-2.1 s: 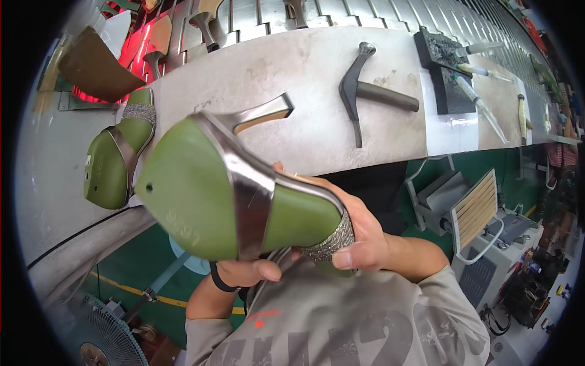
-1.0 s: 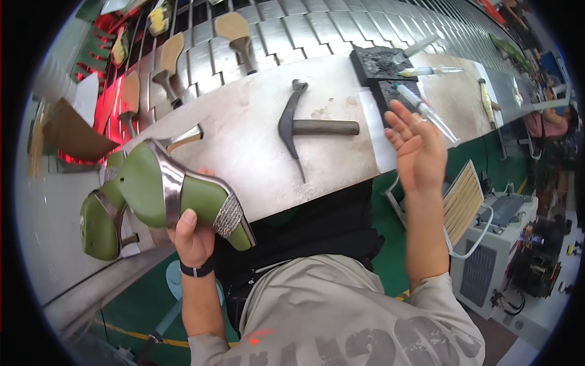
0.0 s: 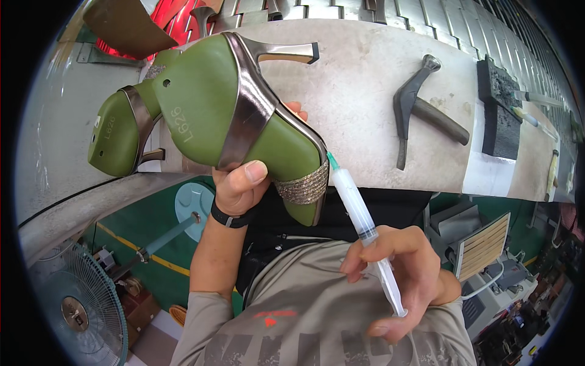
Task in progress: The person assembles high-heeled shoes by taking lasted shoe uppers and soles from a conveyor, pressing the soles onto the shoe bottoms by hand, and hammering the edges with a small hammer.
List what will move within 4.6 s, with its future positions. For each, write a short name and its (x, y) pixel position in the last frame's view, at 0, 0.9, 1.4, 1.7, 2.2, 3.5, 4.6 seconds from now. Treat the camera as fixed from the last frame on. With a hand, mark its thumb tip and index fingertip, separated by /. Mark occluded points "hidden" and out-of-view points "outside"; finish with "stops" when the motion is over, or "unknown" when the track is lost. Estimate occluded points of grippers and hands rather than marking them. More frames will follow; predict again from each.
green lasted high-heeled shoe with metallic straps: (249, 124) (250, 124) (248, 121) (254, 118) (243, 108) (158, 91) (133, 81)
white glue syringe with green tip: (363, 224) (368, 239) (428, 232) (529, 183) (520, 156) stops
left hand: (259, 165)/(281, 102) (263, 166)/(282, 101) (267, 161)/(279, 99) (259, 155)/(266, 92) (242, 129)/(251, 89) (172, 109)/(123, 101) outside
right hand: (363, 332)/(365, 249) (361, 339)/(373, 262) (458, 312)/(437, 228) (543, 228)/(522, 166) (515, 193)/(501, 158) outside (414, 22)/(398, 9)

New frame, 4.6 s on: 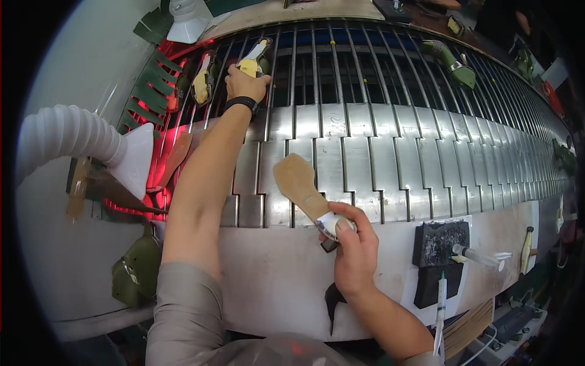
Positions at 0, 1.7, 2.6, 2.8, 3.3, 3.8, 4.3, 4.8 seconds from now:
tan sole with metallic high heel: (309, 197) (287, 296) (325, 329) (328, 354) outside outside outside outside
green lasted shoe upper with metallic straps: (253, 60) (171, 330) (206, 296) (204, 311) outside outside outside outside
left hand: (270, 80)/(234, 68) (143, 324)/(140, 297) (141, 272)/(165, 242) (140, 287)/(168, 259) outside outside outside outside
right hand: (340, 225)/(330, 206) (310, 303)/(307, 311) outside/(351, 356) (333, 362)/(328, 346) outside outside outside outside

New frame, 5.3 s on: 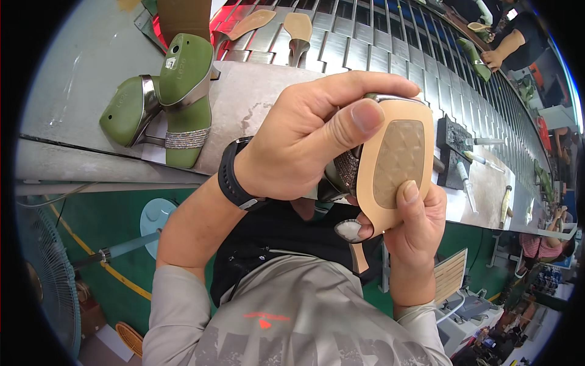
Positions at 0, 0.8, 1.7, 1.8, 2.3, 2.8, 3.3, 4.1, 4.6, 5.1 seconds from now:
tan sole with metallic high heel: (391, 174) (356, 228) (357, 226) (350, 228) (307, 227) (284, 204) (258, 186) (347, 167) (321, 167) (318, 189)
green lasted shoe upper with metallic straps: (346, 169) (351, 177) (358, 174) (354, 175) (335, 179) (318, 169) (290, 155) (355, 145) (337, 165) (297, 177)
left hand: (379, 112)/(401, 92) (339, 241)/(368, 162) (354, 214)/(362, 153) (351, 204)/(357, 162) (314, 153)/(302, 136) (281, 136)/(270, 114) (216, 109)/(226, 102) (403, 137)/(388, 122) (275, 92)/(304, 103) (272, 87)/(327, 123)
right hand: (412, 179)/(372, 175) (337, 245)/(337, 244) (341, 239)/(348, 240) (332, 243)/(341, 243) (312, 251)/(323, 249) (297, 231)/(307, 225) (292, 208)/(310, 204) (347, 202)/(385, 110) (367, 213)/(373, 190) (332, 193)/(330, 173)

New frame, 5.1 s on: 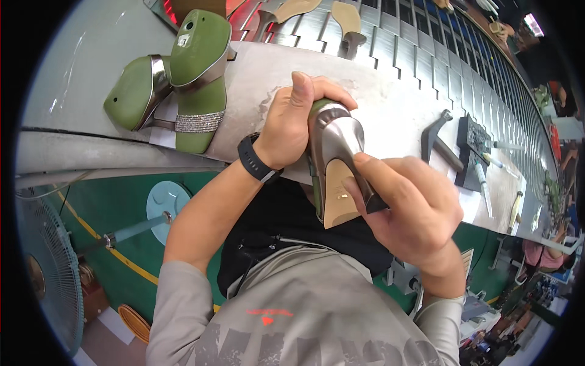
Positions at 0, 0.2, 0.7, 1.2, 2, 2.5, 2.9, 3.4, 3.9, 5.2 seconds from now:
tan sole with metallic high heel: (341, 183) (333, 180) (330, 179) (354, 152) (365, 155) (368, 148) (373, 152) (363, 152) (358, 161) (380, 151)
green lasted shoe upper with metallic straps: (318, 169) (314, 169) (314, 167) (332, 146) (341, 153) (344, 151) (348, 141) (354, 125) (351, 130) (361, 131)
left hand: (294, 69)/(350, 111) (291, 79)/(349, 113) (292, 83)/(348, 114) (364, 73)/(368, 80) (383, 66)/(374, 87) (382, 68)/(370, 88) (369, 83)/(363, 70) (326, 176)/(340, 129) (343, 183)/(339, 138) (364, 154)/(363, 109)
right hand: (355, 188)/(357, 167) (349, 175)/(353, 153) (343, 172)/(350, 152) (363, 118)/(375, 97) (348, 118)/(361, 110) (356, 146)/(362, 111) (349, 108)/(350, 97) (354, 162)/(371, 107) (357, 162)/(366, 110) (384, 152)/(386, 109)

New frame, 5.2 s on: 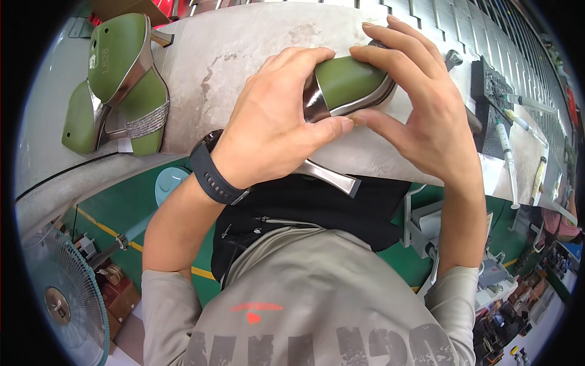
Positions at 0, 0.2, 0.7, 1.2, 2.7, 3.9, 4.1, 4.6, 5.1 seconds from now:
tan sole with metallic high heel: (361, 112) (365, 109) (385, 110) (375, 123) (382, 120) (350, 135) (345, 130) (377, 121) (410, 31)
green lasted shoe upper with metallic straps: (329, 87) (332, 84) (359, 97) (364, 106) (364, 94) (346, 97) (334, 93) (366, 102) (358, 26)
small dark cobbler's hammer: (464, 108) (464, 108) (436, 104) (494, 80) (431, 178) (337, 206) (385, 196) (480, 120) (464, 78)
left hand: (340, 118)/(330, 56) (337, 117)/(326, 59) (371, 130)/(395, 40) (359, 135)/(401, 47) (361, 134)/(403, 43) (360, 110)/(362, 74) (357, 95)/(355, 66) (374, 128)/(374, 65) (401, 87)/outside
right hand: (369, 113)/(359, 52) (364, 106)/(355, 41) (444, 109)/(440, 73) (454, 70)/(440, 59) (396, 156)/(410, 126) (324, 184)/(330, 158) (368, 155)/(383, 133) (438, 100)/(437, 86) (436, 55)/(428, 53)

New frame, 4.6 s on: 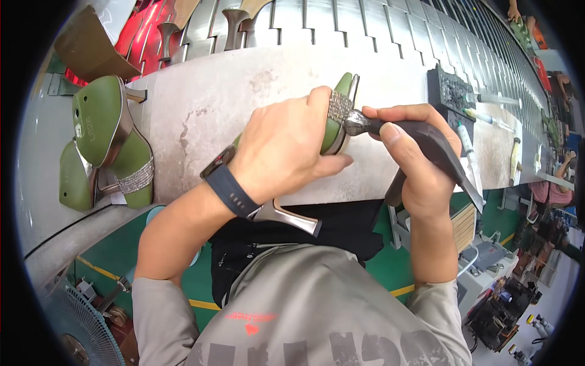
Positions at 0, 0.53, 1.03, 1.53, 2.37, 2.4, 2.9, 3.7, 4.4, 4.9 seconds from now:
tan sole with metallic high heel: (336, 151) (345, 78) (386, 149) (328, 123) (307, 135) (307, 135) (302, 133) (302, 130) stops
green lasted shoe upper with metallic straps: (324, 135) (298, 86) (280, 125) (287, 163) (274, 141) (274, 141) (269, 133) stops
small dark cobbler's hammer: (422, 142) (410, 91) (467, 305) (438, 276) (373, 261) (375, 258) (391, 221) (376, 99) (389, 214) (425, 242)
left hand: (335, 157)/(327, 99) (345, 129)/(313, 20) (398, 179)/(427, 83) (356, 223)/(381, 183) (315, 187)/(310, 162) (311, 184)/(311, 162) (304, 186)/(309, 168) (328, 206)/(313, 172) (307, 181)/(315, 162) (328, 196)/(312, 160)
right hand: (384, 128)/(383, 113) (385, 74)/(378, 72) (436, 355)/(467, 253) (394, 282)/(408, 237) (339, 261)/(350, 236) (341, 256)/(352, 230) (353, 228)/(358, 198) (351, 117)/(337, 114) (355, 218)/(356, 189) (426, 262)/(433, 213)

